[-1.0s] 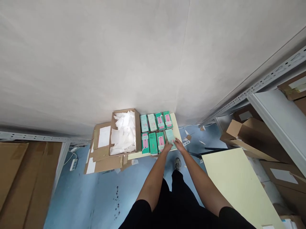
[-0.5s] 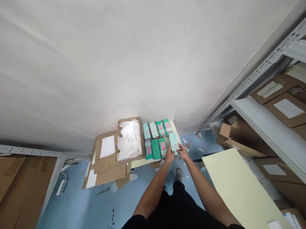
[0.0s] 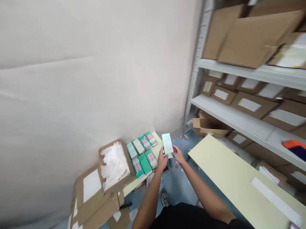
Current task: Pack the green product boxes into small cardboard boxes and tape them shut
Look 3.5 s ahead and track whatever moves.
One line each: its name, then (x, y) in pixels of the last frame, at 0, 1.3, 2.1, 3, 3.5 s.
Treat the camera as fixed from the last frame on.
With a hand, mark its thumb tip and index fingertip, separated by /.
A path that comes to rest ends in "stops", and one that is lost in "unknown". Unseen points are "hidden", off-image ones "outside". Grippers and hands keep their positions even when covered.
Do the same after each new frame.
green product box: (167, 145) (229, 160) (233, 160) (231, 158) (229, 160)
left hand: (168, 154)/(164, 146) (228, 159)/(229, 153) (234, 162)/(238, 156) (232, 148)/(232, 142) (233, 157)/(236, 156)

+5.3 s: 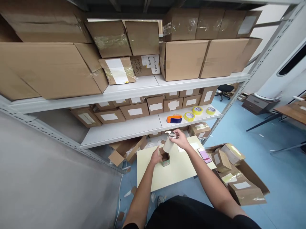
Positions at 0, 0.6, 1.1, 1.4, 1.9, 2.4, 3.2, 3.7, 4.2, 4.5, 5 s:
white bottle: (169, 142) (166, 142) (170, 140) (171, 140) (170, 138) (171, 137) (169, 136) (167, 140) (165, 147) (164, 149) (166, 152)
right hand: (170, 138)/(172, 134) (172, 143)/(169, 131) (171, 149)/(175, 130) (172, 150)/(177, 131) (173, 149)/(176, 130) (172, 148)/(178, 129) (169, 148)/(176, 129) (169, 149)/(172, 133) (170, 156)/(170, 142) (171, 156)/(172, 154) unknown

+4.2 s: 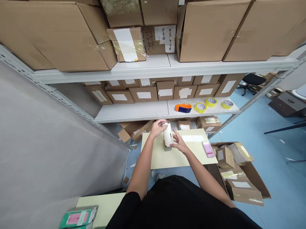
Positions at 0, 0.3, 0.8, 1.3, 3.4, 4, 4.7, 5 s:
green product box: (168, 148) (168, 146) (168, 145) (167, 144) (148, 136) stops
white bottle: (168, 134) (166, 136) (168, 138) (168, 144) hidden hidden hidden hidden
orange and blue tape dispenser: (183, 108) (183, 108) (183, 108) (183, 108) hidden (181, 107) (176, 123) (184, 141)
left hand: (168, 126)/(166, 121) (167, 131)/(165, 124) (170, 140)/(167, 137) (165, 140)/(164, 137) (146, 136)/(143, 130) (166, 134)/(167, 126) (162, 134)/(162, 129) (166, 141)/(166, 136)
right hand: (171, 144)/(173, 131) (173, 144)/(174, 142) unknown

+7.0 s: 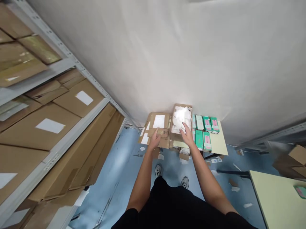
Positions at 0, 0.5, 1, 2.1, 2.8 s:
small cardboard box with white label: (159, 124) (154, 123) (155, 124) (150, 120) (183, 120)
left hand: (162, 134)/(159, 127) (148, 132)/(148, 129) (149, 132)/(149, 132) (142, 127)/(143, 124) (164, 129)/(166, 121)
right hand: (180, 129)/(182, 122) (158, 134)/(160, 130) (157, 144)/(159, 138) (158, 130)/(160, 129) (191, 146)/(195, 139)

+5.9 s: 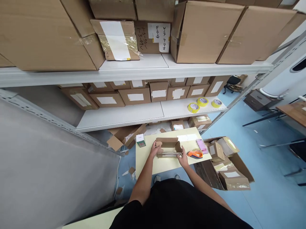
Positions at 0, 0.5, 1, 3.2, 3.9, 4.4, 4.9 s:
orange and blue tape dispenser: (195, 154) (195, 154) (195, 154) (201, 149) (185, 150) (184, 152) (180, 150)
small cardboard box with white label: (169, 148) (167, 148) (168, 148) (168, 153) (178, 151) (181, 153) (179, 153)
left hand: (161, 144)/(158, 139) (159, 145)/(158, 141) (159, 147)/(160, 142) (162, 154)/(159, 149) (174, 151)/(172, 147) (184, 142)/(183, 147) (179, 143)/(176, 143)
right hand: (178, 155)/(178, 146) (174, 154)/(175, 148) (175, 149)/(179, 148) (204, 151)/(203, 150) (189, 156)/(185, 151) (189, 158)/(185, 152) (186, 154)/(183, 150)

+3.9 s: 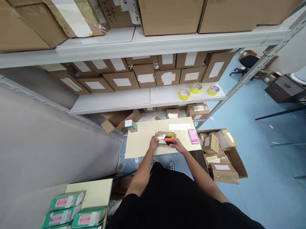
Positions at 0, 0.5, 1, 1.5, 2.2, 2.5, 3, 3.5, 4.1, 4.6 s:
orange and blue tape dispenser: (170, 139) (169, 140) (166, 139) (163, 138) (165, 139) (162, 139) (161, 139) (161, 139) (165, 138) (192, 140)
left hand: (159, 139)/(158, 135) (167, 131)/(167, 136) (161, 131)/(159, 131) (155, 134)/(154, 134) (154, 136)/(152, 137) (150, 137)/(148, 139) (152, 138)/(151, 139) (153, 139)/(151, 135) (156, 140)/(155, 135) (156, 143)/(158, 134)
right hand: (169, 145)/(168, 140) (169, 147)/(168, 141) (167, 142)/(167, 138) (165, 142)/(165, 137) (166, 142)/(168, 140) (163, 142)/(165, 139) (163, 141)/(164, 139) (163, 140)/(164, 139) (164, 140)/(168, 138) (191, 141)/(196, 141)

